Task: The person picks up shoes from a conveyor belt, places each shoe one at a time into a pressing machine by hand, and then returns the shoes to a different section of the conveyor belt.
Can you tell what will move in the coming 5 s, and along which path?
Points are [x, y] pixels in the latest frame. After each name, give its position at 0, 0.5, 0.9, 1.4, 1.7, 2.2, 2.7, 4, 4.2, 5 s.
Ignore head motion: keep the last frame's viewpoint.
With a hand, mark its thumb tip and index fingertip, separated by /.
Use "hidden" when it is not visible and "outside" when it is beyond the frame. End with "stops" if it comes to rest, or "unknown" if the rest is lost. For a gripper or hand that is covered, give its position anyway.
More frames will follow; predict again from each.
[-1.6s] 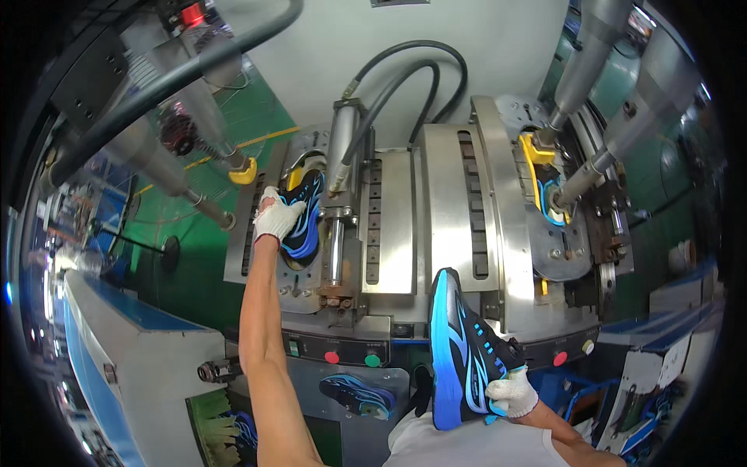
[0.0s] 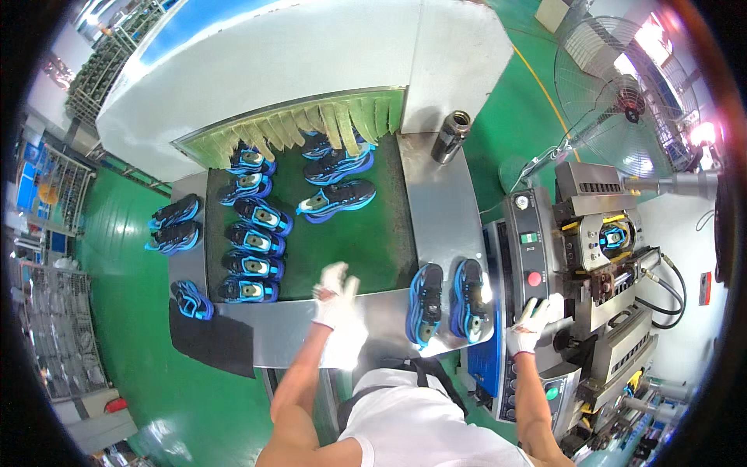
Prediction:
black and blue sneaker: [620, 393] [620, 393] [620, 393] [620, 393] [620, 393] [620, 393] [620, 393] [547, 378] [450, 373] [301, 337]
black and blue sneaker: [246, 187] [252, 190] [275, 192] [542, 390] [539, 464] outside outside [614, 396] [602, 368] [619, 391]
left hand: [355, 279]/[345, 265] [244, 184]/[236, 182] [273, 210]/[271, 202] [522, 430]/[540, 429] [584, 403]/[603, 393] [591, 409]/[604, 395] [608, 396]/[617, 379] [530, 384]/[531, 361] [430, 390]/[424, 369] [282, 304]/[255, 282]
right hand: [520, 321]/[543, 300] [474, 399]/[499, 390] [440, 370]/[470, 352] [481, 410]/[491, 401] outside/[523, 458] outside outside/[528, 466] [608, 396]/[604, 396] [598, 365]/[595, 369] [517, 381]/[544, 367]

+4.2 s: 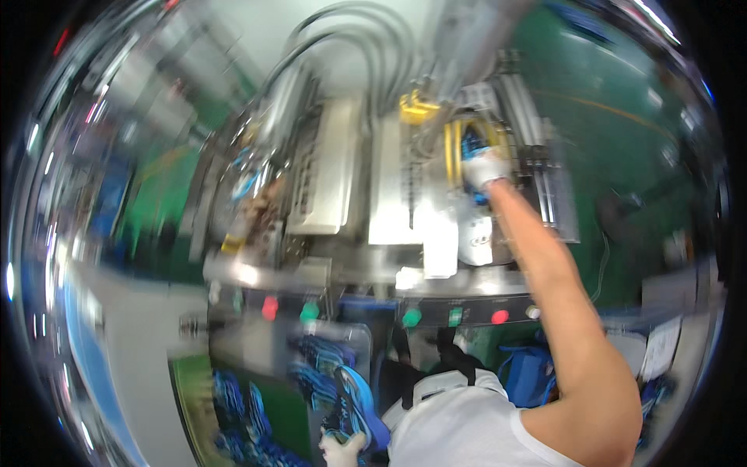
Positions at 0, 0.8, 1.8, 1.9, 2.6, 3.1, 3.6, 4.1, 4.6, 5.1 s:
black and blue sneaker: [256, 168] [256, 168] [256, 168] [256, 168] [256, 168] [256, 168] [256, 168] [256, 168] [256, 168] [282, 164]
black and blue sneaker: [315, 385] [315, 385] [315, 385] [315, 385] [315, 385] [315, 385] [313, 373] [310, 371] [320, 375] [320, 375]
black and blue sneaker: [354, 411] [333, 464] stops
black and blue sneaker: [474, 158] [491, 154] stops
black and blue sneaker: [252, 446] [252, 446] [259, 395] [259, 373] [391, 298] [420, 299] [409, 292] [396, 299] [362, 304] [407, 305]
left hand: [360, 433]/[343, 427] [305, 464]/outside [269, 428]/[260, 425] [281, 402]/[266, 395] [261, 306]/[235, 288] [311, 384]/[292, 387] [332, 372]/[313, 379] [333, 370]/[312, 378] [271, 340]/[245, 327] [288, 181]/[272, 157]
right hand: [470, 159]/[478, 160] [439, 303]/[429, 270] [275, 433]/[258, 409] [284, 409]/[281, 384] [406, 338]/[395, 293] [459, 343]/[462, 347] [466, 316]/[468, 323] [452, 322]/[454, 326] [383, 343]/[376, 314] [413, 353]/[415, 310]

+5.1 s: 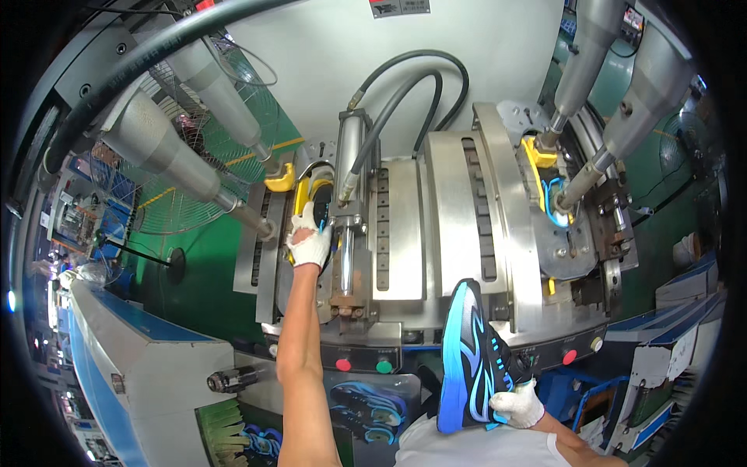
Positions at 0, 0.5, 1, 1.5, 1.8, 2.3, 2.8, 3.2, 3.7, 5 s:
black and blue sneaker: [320, 212] [261, 335] outside outside outside stops
black and blue sneaker: [364, 425] [364, 425] [364, 425] [364, 425] [359, 406] [359, 412] [506, 419] [651, 413] [674, 394] [674, 394]
black and blue sneaker: [368, 400] [368, 400] [368, 400] [368, 400] [368, 400] [376, 390] [548, 433] hidden hidden hidden
black and blue sneaker: [476, 356] [396, 306] [336, 218] [307, 251] [302, 230] stops
left hand: [328, 230]/[307, 204] [272, 362]/[238, 350] outside [376, 459]/outside [384, 402]/[357, 407] [382, 424]/[372, 419] [481, 440]/[446, 425] [628, 425]/[642, 397] [623, 419]/[636, 394] outside
right hand: [490, 401]/[484, 360] [409, 334]/[406, 312] [321, 216]/[330, 210] [301, 268]/[305, 228] [399, 356]/[368, 327] [388, 393]/[392, 368] [527, 446]/[546, 426] unknown

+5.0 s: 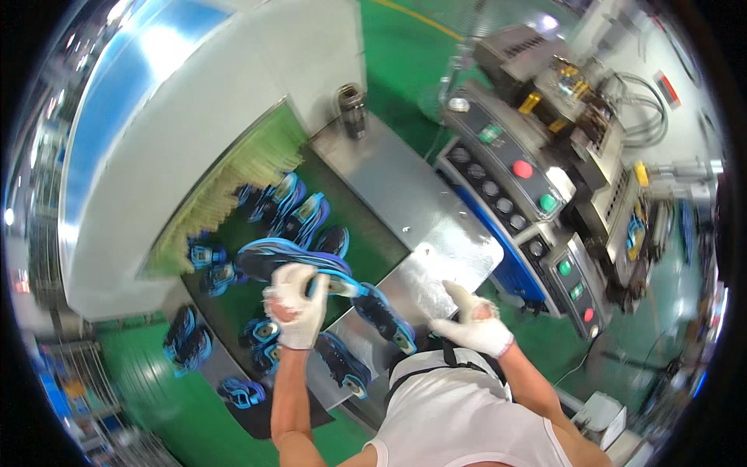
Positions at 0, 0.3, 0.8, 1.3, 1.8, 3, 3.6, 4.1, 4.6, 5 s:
black and blue sneaker: [342, 363] [342, 363] [342, 363] [342, 363] [342, 363] [342, 362] [515, 298] [594, 436] [584, 445] [584, 445]
black and blue sneaker: [635, 231] [635, 231] [636, 225] [633, 222] [453, 278] [439, 258] [528, 323] outside outside hidden
black and blue sneaker: [294, 264] [571, 247] [607, 363] [642, 318] [624, 222] [654, 218] stops
left hand: [321, 280]/[313, 275] [564, 292]/[575, 283] [632, 228]/[627, 210] [625, 214]/[618, 203] [458, 295]/[432, 284] [355, 372]/[330, 372] [493, 322]/[495, 295] [583, 433]/[601, 421] [566, 429]/[573, 423] [277, 246]/[266, 245]
right hand: [442, 320]/[452, 282] [532, 295]/[544, 269] [583, 378]/[578, 372] [623, 334]/[624, 331] [618, 213]/[617, 220] [444, 286]/[453, 280] [524, 355]/[504, 358] outside [568, 450]/[572, 458] [527, 349]/[539, 338]

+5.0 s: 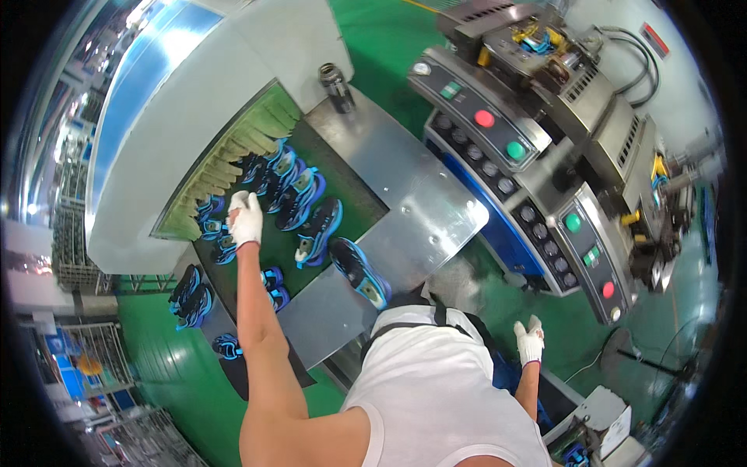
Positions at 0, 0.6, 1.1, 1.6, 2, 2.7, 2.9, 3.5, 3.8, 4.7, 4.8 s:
black and blue sneaker: [360, 272] [360, 272] [360, 272] [360, 272] [360, 272] [360, 272] [360, 272] [396, 242] [393, 239] outside outside
black and blue sneaker: [536, 43] [536, 43] [536, 43] [526, 56] [518, 34] [356, 278] [348, 252] [343, 272] [332, 263] [570, 419] [575, 428]
black and blue sneaker: [319, 231] [316, 204] [466, 169] [581, 216] [575, 126] [504, 75] [536, 63] [527, 48] stops
left hand: [259, 191]/[252, 192] [311, 209]/[298, 194] [442, 119]/[436, 87] [521, 64]/[510, 43] [496, 48]/[480, 23] [397, 262]/[373, 263] [397, 261]/[372, 259] [354, 288]/[334, 289] [339, 281]/[315, 278] [559, 412]/[587, 391] [565, 423]/[591, 412]
right hand: [516, 324]/[532, 315] [459, 255]/[470, 239] [500, 201]/[485, 172] [596, 239]/[583, 209] [577, 136]/[571, 127] [509, 70]/[512, 69] [519, 47]/[523, 47] [416, 265]/[423, 228] [398, 253]/[411, 230] outside outside

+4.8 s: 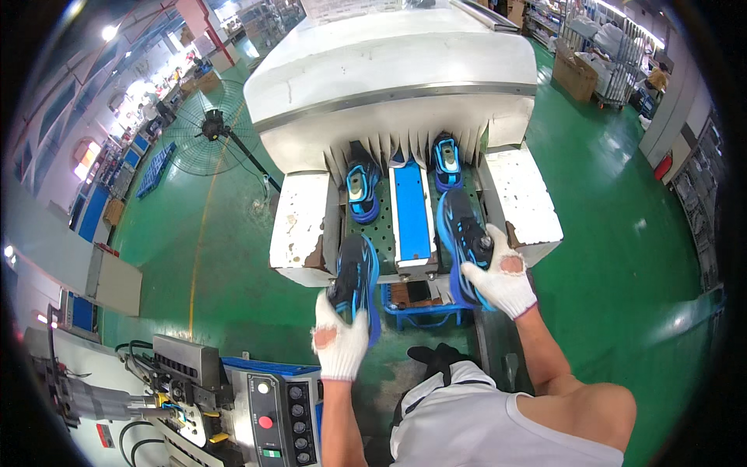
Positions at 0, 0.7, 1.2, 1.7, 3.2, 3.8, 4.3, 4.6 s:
black and blue sneaker: [466, 248] [473, 178] [473, 178] [473, 178] [473, 178] hidden hidden hidden
black and blue sneaker: [355, 286] [380, 196] [380, 196] [380, 196] [380, 196] hidden hidden hidden
black and blue sneaker: [174, 380] [174, 380] [174, 380] [174, 380] [223, 441] outside outside outside
black and blue sneaker: hidden hidden outside outside [195, 385] [197, 368] [181, 346] [181, 346]
left hand: [363, 311]/[329, 291] [371, 414]/[362, 411] outside outside outside/[234, 463] outside outside outside
right hand: [467, 266]/[491, 229] [362, 371]/[346, 349] [380, 407]/[362, 397] outside [194, 387]/[201, 381] [199, 382]/[192, 371] [298, 433]/[263, 434] [359, 455]/[329, 448]

